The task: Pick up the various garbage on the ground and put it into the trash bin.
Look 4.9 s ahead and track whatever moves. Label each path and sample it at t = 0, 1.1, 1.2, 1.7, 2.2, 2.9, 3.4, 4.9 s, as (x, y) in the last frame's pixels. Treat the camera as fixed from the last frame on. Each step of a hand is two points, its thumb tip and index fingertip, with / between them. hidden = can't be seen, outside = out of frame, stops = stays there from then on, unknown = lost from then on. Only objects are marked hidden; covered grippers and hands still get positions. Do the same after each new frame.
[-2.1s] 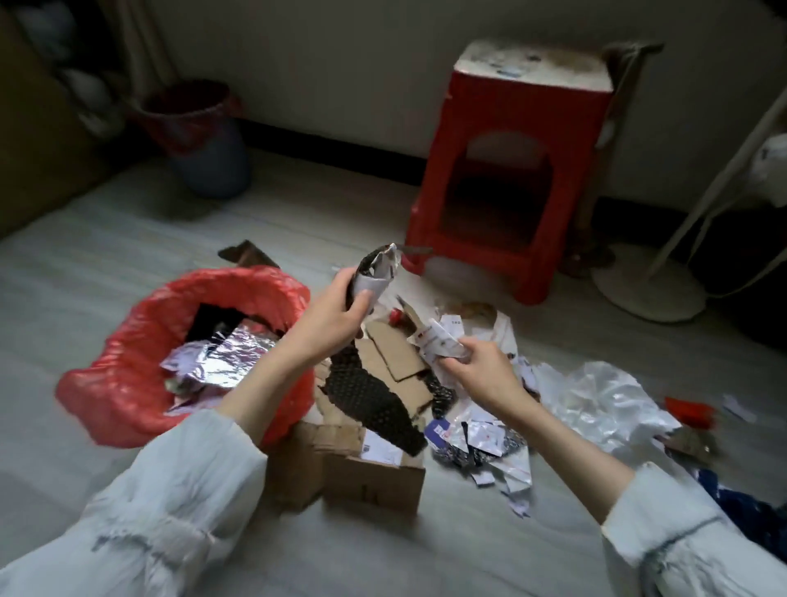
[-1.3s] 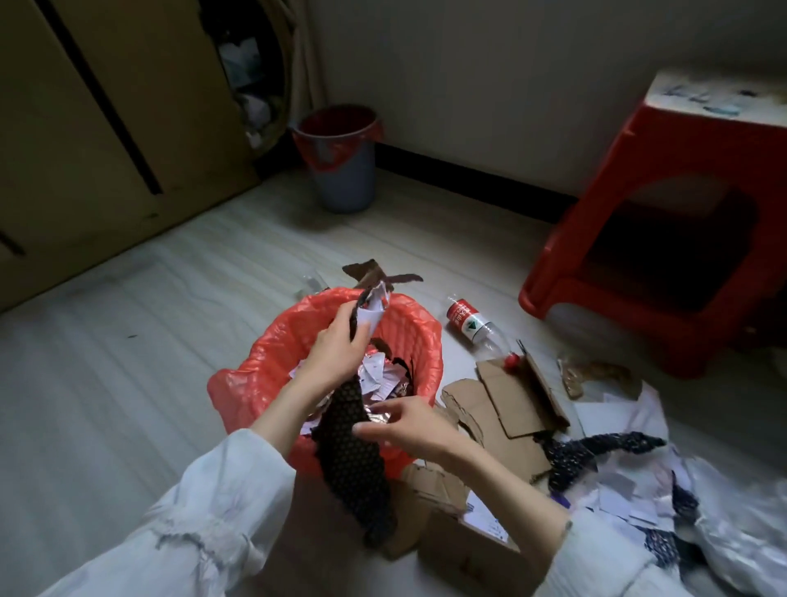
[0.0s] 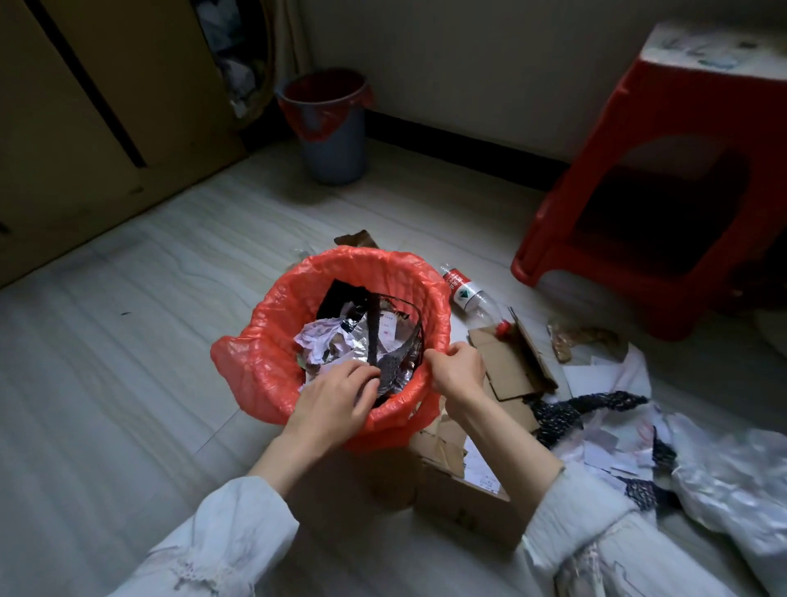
trash bin with red liner: (348, 345) outside outside outside outside outside stops

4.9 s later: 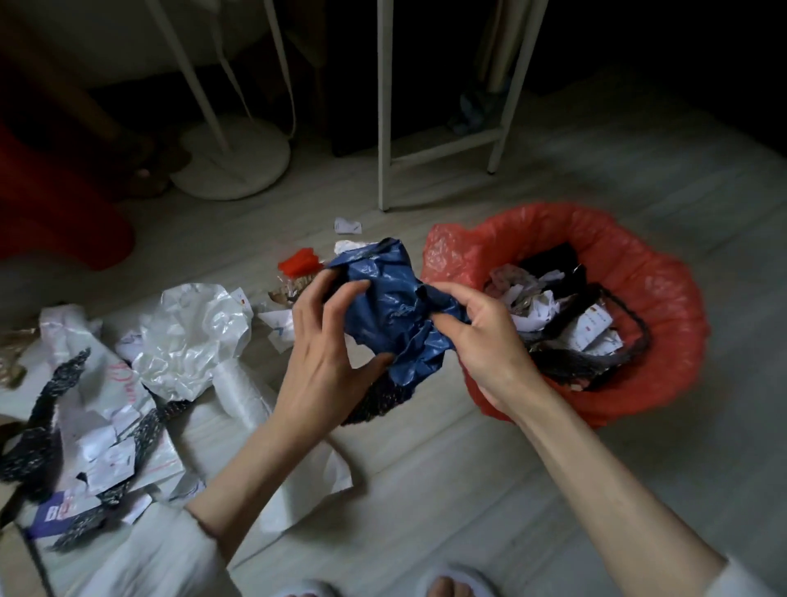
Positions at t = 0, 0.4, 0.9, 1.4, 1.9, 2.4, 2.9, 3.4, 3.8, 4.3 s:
blue plastic bag: (391, 308) (507, 293) (588, 285) (571, 318) (556, 319) (549, 317) (561, 314) stops
small black wrapper scrap: (375, 401) (375, 401) (375, 401) (375, 401) (375, 401) (375, 401) (375, 401) (361, 393) (365, 401) (364, 316)
clear bag with cardboard and red scrap: (296, 278) (296, 278) (296, 278) (296, 278) (296, 278) (296, 278) (296, 278) (296, 278) (296, 278) (328, 332)
paper scraps with clear film: (279, 326) (279, 326) (279, 326) (279, 326) (279, 326) (279, 326) (279, 326) (279, 326) (288, 334) (287, 360)
left hand: (396, 355)/(370, 278) (462, 314)/(467, 264) (552, 322)/(537, 294) (531, 368)/(519, 357) (527, 365)/(516, 354) (522, 372)/(512, 362) (426, 342)/(433, 328) (325, 368)/(336, 334) (321, 364)/(341, 332) (324, 389)/(344, 370)
right hand: (429, 310)/(411, 284) (509, 291)/(506, 244) (613, 267)/(596, 248) (542, 340)/(533, 300) (514, 354)/(504, 317) (521, 351)/(511, 306) (511, 288)/(488, 265) (376, 395)/(365, 359) (395, 416)/(386, 396) (372, 320)/(377, 317)

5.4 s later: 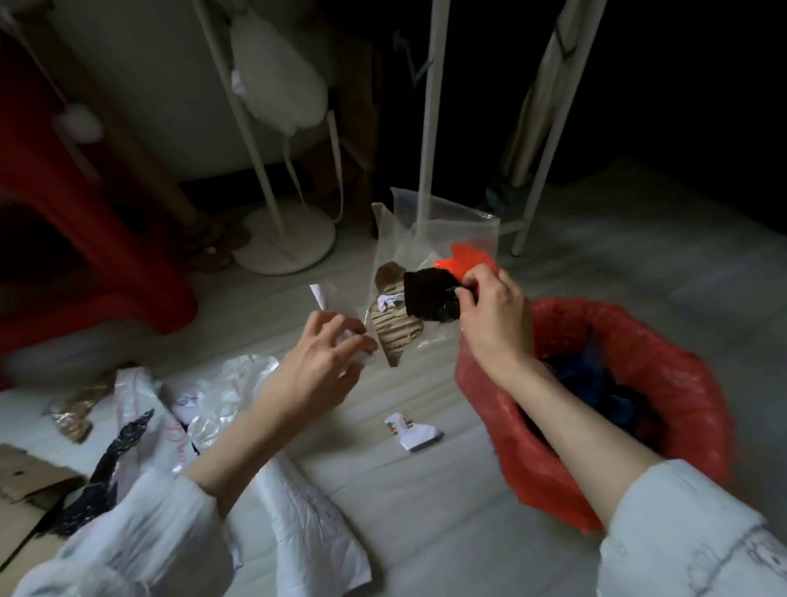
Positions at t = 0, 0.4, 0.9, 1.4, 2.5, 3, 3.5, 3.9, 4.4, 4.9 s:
small black wrapper scrap: (432, 295) (669, 324) (627, 442) hidden hidden hidden hidden hidden hidden hidden
clear bag with cardboard and red scrap: (424, 281) (644, 308) (601, 392) (583, 406) (574, 397) (588, 382) stops
paper scraps with clear film: (338, 314) (565, 314) (552, 376) hidden hidden hidden hidden hidden hidden hidden
torn white label with colored print: (413, 432) (413, 432) (413, 432) (413, 432) (413, 432) (413, 432) (413, 432) (422, 370) (422, 364) (427, 441)
small white paper scrap: (388, 298) (388, 298) (388, 298) (388, 298) (388, 298) (388, 298) (388, 298) (388, 298) (379, 320) (368, 421)
left hand: (371, 357)/(380, 345) (577, 392)/(584, 391) (554, 405)/(553, 373) (549, 428)/(549, 388) (546, 410)/(542, 385) (432, 426)/(443, 395) (352, 419)/(361, 390) (376, 353)/(383, 323) (377, 346)/(382, 326) (378, 466)/(375, 455)
right hand: (472, 280)/(473, 276) (706, 339)/(699, 323) (603, 410)/(614, 352) (554, 432)/(571, 382) (555, 412)/(569, 380) (505, 399)/(490, 365) (396, 447)/(403, 409) (401, 391)/(413, 379) (402, 383)/(417, 366) (416, 461)/(417, 447)

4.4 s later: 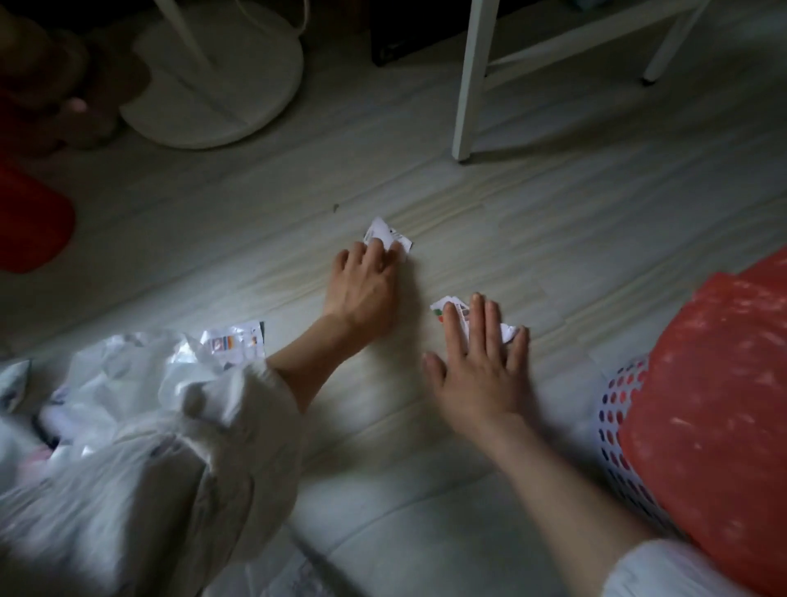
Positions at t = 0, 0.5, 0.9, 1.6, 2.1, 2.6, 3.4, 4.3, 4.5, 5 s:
torn white label with colored print: (470, 320) (486, 469) outside hidden hidden hidden hidden hidden hidden hidden
small white paper scrap: (387, 236) (376, 435) (458, 469) hidden hidden hidden hidden hidden hidden hidden
white pouch with blue logo: (277, 569) (277, 569) (277, 569) (277, 569) (277, 569) (277, 569) (419, 521) (391, 517) (382, 532) (378, 557)
left hand: (387, 285)/(393, 247) (398, 507)/(393, 487) (411, 561)/(417, 529) unknown
right hand: (433, 352)/(457, 316) (464, 495)/(464, 467) outside outside unknown

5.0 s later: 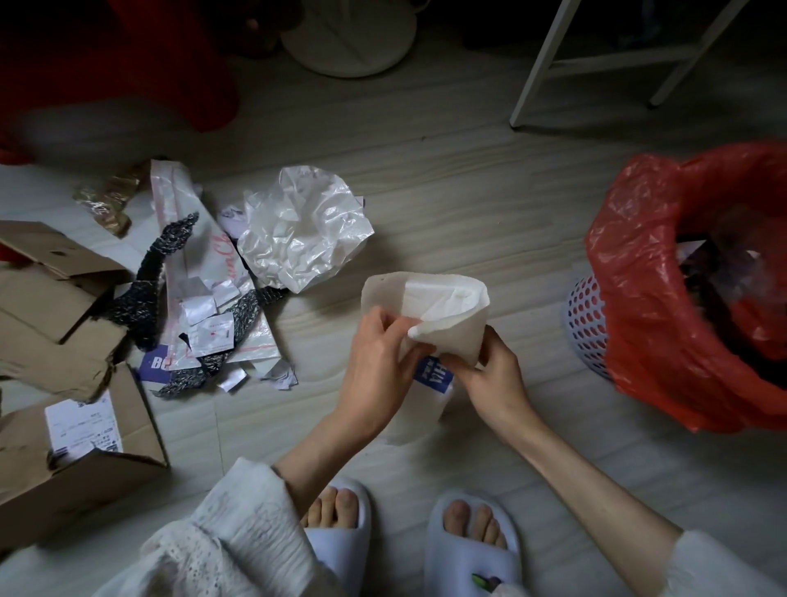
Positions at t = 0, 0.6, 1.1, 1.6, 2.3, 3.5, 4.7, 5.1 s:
white pouch with blue logo: (424, 338) (450, 367) (418, 384) (420, 387) (410, 383) (409, 371) (427, 374) (452, 320)
left hand: (425, 343)/(420, 321) (421, 349)/(419, 318) (395, 352)/(377, 331) (374, 354)/(371, 328) (376, 412)/(357, 392) (418, 338)/(401, 340) (441, 347)/(418, 330) (472, 301)/(443, 274)
right hand: (443, 352)/(450, 323) (440, 365)/(450, 327) (443, 371)/(451, 373) (448, 376)/(472, 376) (429, 411)/(443, 372) (433, 353)/(432, 345) (434, 376)/(426, 364) (478, 342)/(474, 316)

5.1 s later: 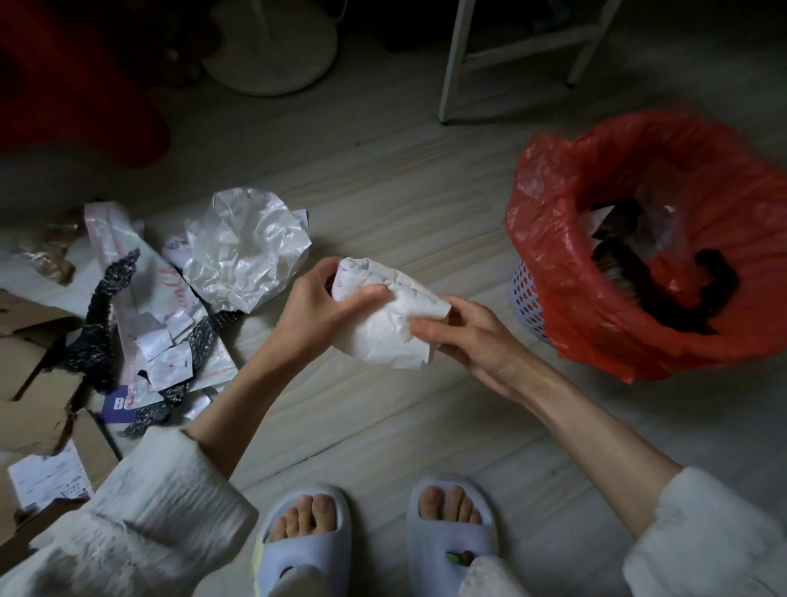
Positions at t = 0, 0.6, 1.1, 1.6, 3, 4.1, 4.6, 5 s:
white pouch with blue logo: (384, 314) (755, 157) (644, 227) hidden (742, 272) hidden hidden hidden
crumpled glossy white plastic bag: (245, 247) (245, 247) (245, 247) (245, 247) (245, 247) (309, 298) (306, 339) (310, 338)
left hand: (396, 293)/(372, 272) (584, 213)/(587, 167) (596, 284)/(589, 272) (592, 288)/(610, 270) (274, 342)/(300, 323) (318, 369)/(304, 303) (288, 334)/(277, 323) (308, 362)/(300, 323)
right hand: (409, 331)/(407, 307) (714, 188)/(755, 176) (626, 221)/(617, 229) (610, 226)/(595, 228) (411, 277)/(406, 241) (356, 310)/(349, 307) (317, 375)/(321, 329) (319, 366)/(316, 318)

